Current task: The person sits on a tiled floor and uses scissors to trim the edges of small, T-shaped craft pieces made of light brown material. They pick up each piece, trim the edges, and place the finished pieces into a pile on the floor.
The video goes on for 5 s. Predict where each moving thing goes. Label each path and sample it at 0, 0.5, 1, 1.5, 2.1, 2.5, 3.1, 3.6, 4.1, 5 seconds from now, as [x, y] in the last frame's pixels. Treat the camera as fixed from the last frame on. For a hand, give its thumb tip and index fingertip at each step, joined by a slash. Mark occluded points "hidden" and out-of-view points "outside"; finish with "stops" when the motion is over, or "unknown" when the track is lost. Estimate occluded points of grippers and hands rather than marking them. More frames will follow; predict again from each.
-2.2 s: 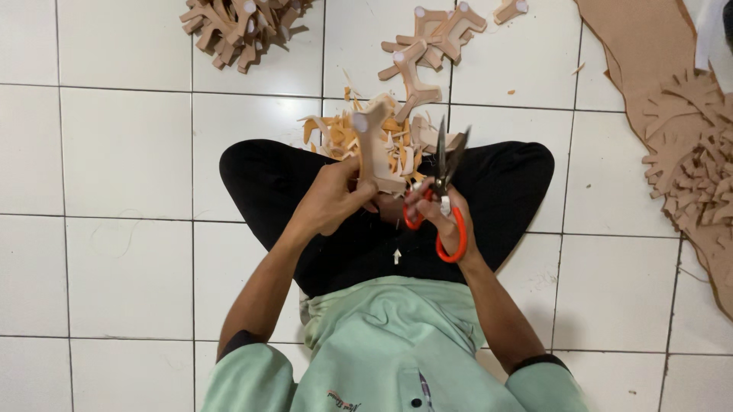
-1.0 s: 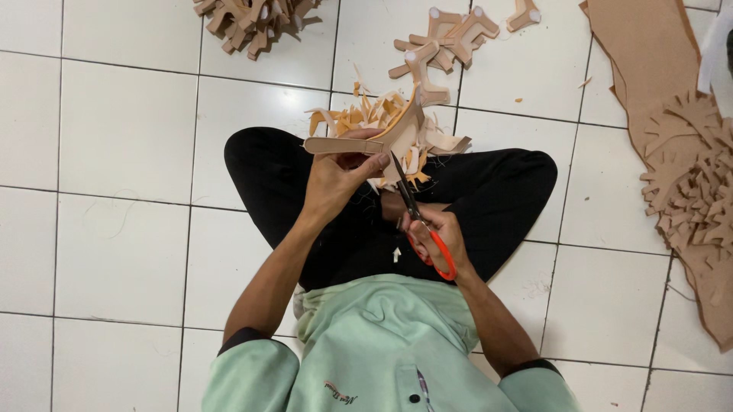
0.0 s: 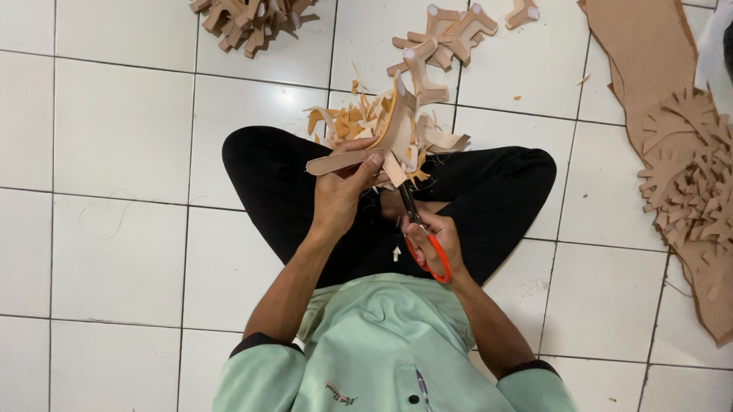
orange-handled scissors: [415, 216] [417, 219] [415, 216] [424, 214] [419, 213] [415, 218] [420, 227] [428, 228] [421, 221] [422, 201]
light brown T-shaped piece: [389, 137] [388, 141] [389, 140] [402, 140] [400, 148] [393, 164] [395, 172] [417, 183] [418, 180] [367, 181]
left hand: [376, 158]/[376, 142] [377, 163]/[377, 148] [377, 168]/[375, 154] [370, 170]/[358, 140] [395, 173]/[389, 142] [389, 158]/[388, 141] [380, 150]/[380, 130] [397, 171]/[391, 163] [396, 170]/[390, 165] [372, 148]/[367, 152]
right hand: [412, 226]/[405, 236] [410, 229]/[407, 235] [414, 231]/[404, 232] [410, 224]/[414, 223] [416, 216]/[404, 225] [413, 222]/[404, 233] [415, 223]/[409, 240] [423, 215]/[402, 212] [417, 211]/[404, 222] [420, 216]/[411, 213]

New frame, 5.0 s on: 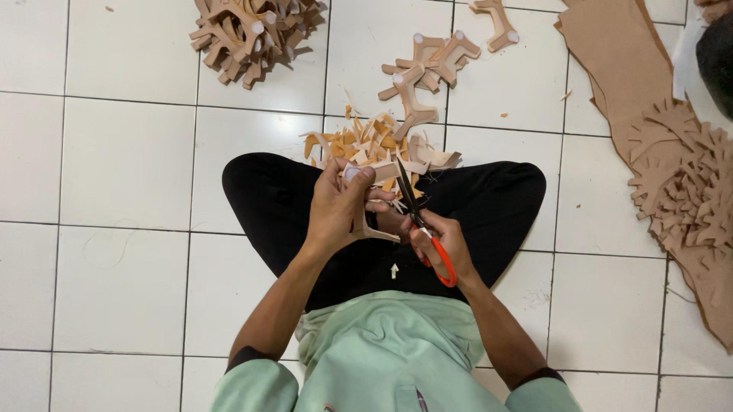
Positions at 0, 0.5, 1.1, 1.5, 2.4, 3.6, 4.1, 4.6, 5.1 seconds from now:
orange-handled scissors: [417, 217] [436, 219] [423, 239] [421, 238] [430, 240] [456, 167] [439, 169] [449, 164] [427, 198]
light brown T-shaped piece: [362, 200] [350, 179] [358, 192] [369, 192] [382, 200] [246, 54] stops
light brown T-shaped piece with orange backing: [409, 98] [409, 98] [409, 98] [409, 98] [409, 98] [409, 98] [411, 93] [425, 69] [415, 153]
left hand: [366, 169]/[362, 172] [369, 165]/[363, 151] [380, 200]/[364, 177] [375, 186]/[370, 179] [388, 192]/[392, 178] [300, 132]/[289, 127] [413, 95]/[386, 88] [409, 71]/[415, 73] [400, 138]/[399, 135]
right hand: [415, 232]/[407, 230] [432, 228]/[423, 241] [422, 258]/[424, 259] [424, 254]/[413, 255] [410, 247]/[415, 235] [456, 155]/[442, 171] [438, 155]/[426, 172] [455, 152]/[435, 164] [442, 199]/[411, 213]

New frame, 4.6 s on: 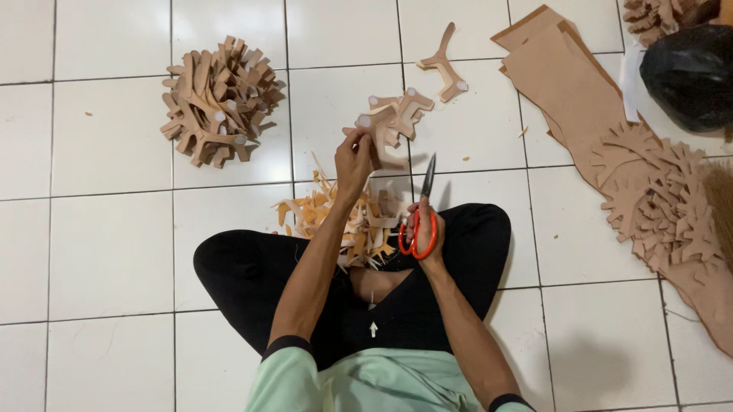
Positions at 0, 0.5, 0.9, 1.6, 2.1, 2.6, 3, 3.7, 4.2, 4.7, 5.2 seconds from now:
orange-handled scissors: [423, 209] [399, 252] [428, 247] [470, 237] [426, 261] [416, 262] [437, 240] [418, 260] stops
light brown T-shaped piece with orange backing: [373, 137] [364, 226] [373, 245] [398, 251] [350, 230] [350, 244] [361, 236] [365, 238] stops
left hand: [369, 130]/[376, 130] [364, 199]/[363, 195] [366, 224]/[363, 220] [335, 208]/[358, 195] [361, 240]/[358, 219] [366, 251]/[364, 230] [365, 258]/[366, 241] [377, 251]/[375, 248] [378, 255]/[376, 240] [371, 251]/[369, 239] [370, 248]/[370, 246]
right hand: [426, 198]/[409, 210] [411, 253]/[388, 266] [418, 248]/[410, 251] [440, 239]/[453, 226] [401, 268]/[427, 244] [396, 273]/[421, 251] [426, 251]/[415, 241] [390, 264]/[402, 250] stops

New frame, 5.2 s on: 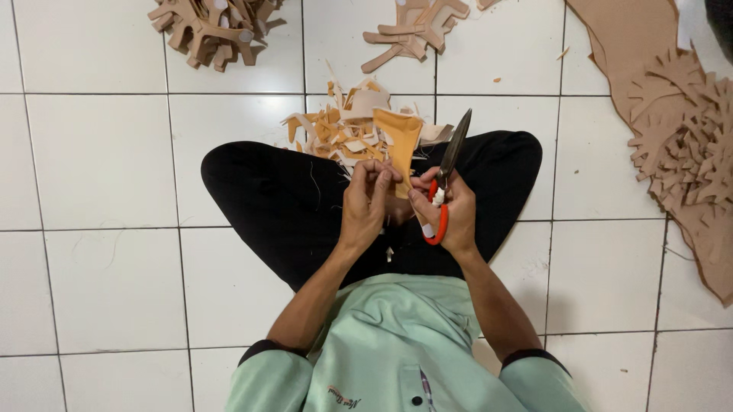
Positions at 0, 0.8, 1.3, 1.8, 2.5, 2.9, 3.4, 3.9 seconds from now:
orange-handled scissors: [440, 185] [442, 175] [409, 227] [459, 174] [433, 201] [445, 187] [430, 212] [423, 213]
light brown T-shaped piece with orange backing: [401, 151] [397, 167] [370, 158] [408, 197] [406, 201] [403, 214] [387, 201] [377, 210]
left hand: [391, 169]/[389, 168] [382, 163]/[386, 164] [364, 154]/[364, 156] [396, 188]/[397, 190] [407, 178]/[406, 173] [402, 186]/[400, 183] [383, 163]/[380, 159] [380, 165]/[377, 162]
right hand: [412, 193]/[422, 180] [416, 178]/[423, 171] [420, 222]/[401, 242] [424, 182]/[440, 166] [412, 183]/[428, 176] [414, 191]/[426, 179] [421, 221]/[408, 214] [406, 235]/[407, 225]

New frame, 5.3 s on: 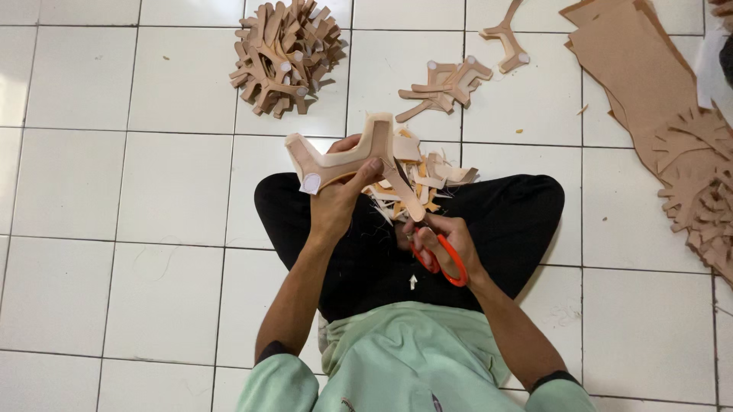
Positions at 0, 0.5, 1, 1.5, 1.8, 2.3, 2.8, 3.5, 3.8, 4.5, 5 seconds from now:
orange-handled scissors: [424, 229] [431, 235] [434, 232] [430, 229] [431, 231] [427, 242] [432, 247] [429, 245] [427, 238] [427, 243] [430, 247]
light brown T-shaped piece with orange backing: [353, 162] [358, 170] [382, 193] [360, 170] [362, 173] [387, 163] [391, 168] [394, 163] [403, 172] [399, 186] [399, 194]
left hand: [376, 162]/[365, 136] [382, 171]/[373, 146] [404, 192]/[405, 181] [366, 176]/[383, 162] [369, 182]/[384, 165] [381, 196]/[377, 160] [391, 203]/[393, 169] [387, 188]/[393, 161] [402, 198]/[401, 162] [396, 188]/[397, 168] [388, 175]/[390, 156]
right hand: [424, 231]/[409, 234] [423, 237]/[418, 245] [436, 224]/[416, 230] [433, 237]/[418, 241] [434, 240]/[424, 250] [429, 254]/[416, 250] [426, 259]/[429, 266] [429, 255]/[422, 264] [431, 248]/[417, 252] [432, 249]/[416, 255] [431, 249]/[424, 265]

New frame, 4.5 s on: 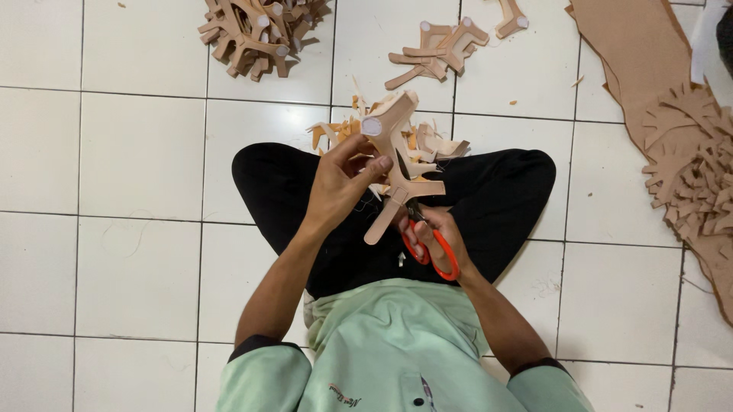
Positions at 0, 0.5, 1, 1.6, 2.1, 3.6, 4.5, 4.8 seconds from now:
orange-handled scissors: [417, 219] [419, 223] [423, 230] [423, 233] [425, 222] [420, 208] [423, 226] [418, 225]
light brown T-shaped piece with orange backing: [389, 159] [390, 168] [398, 166] [410, 173] [423, 180] [361, 191] [355, 175] [360, 173]
left hand: [387, 161]/[388, 140] [379, 147]/[380, 126] [374, 149]/[366, 142] [386, 162]/[377, 154] [397, 173]/[391, 171] [373, 160]/[373, 152] [377, 181]/[362, 166] [369, 165]/[365, 163]
right hand: [422, 226]/[405, 231] [420, 226]/[413, 240] [421, 227]/[405, 233] [417, 221]/[405, 229] [424, 213]/[407, 224] [418, 217]/[410, 228] [416, 239]/[422, 244] [419, 234]/[411, 243]

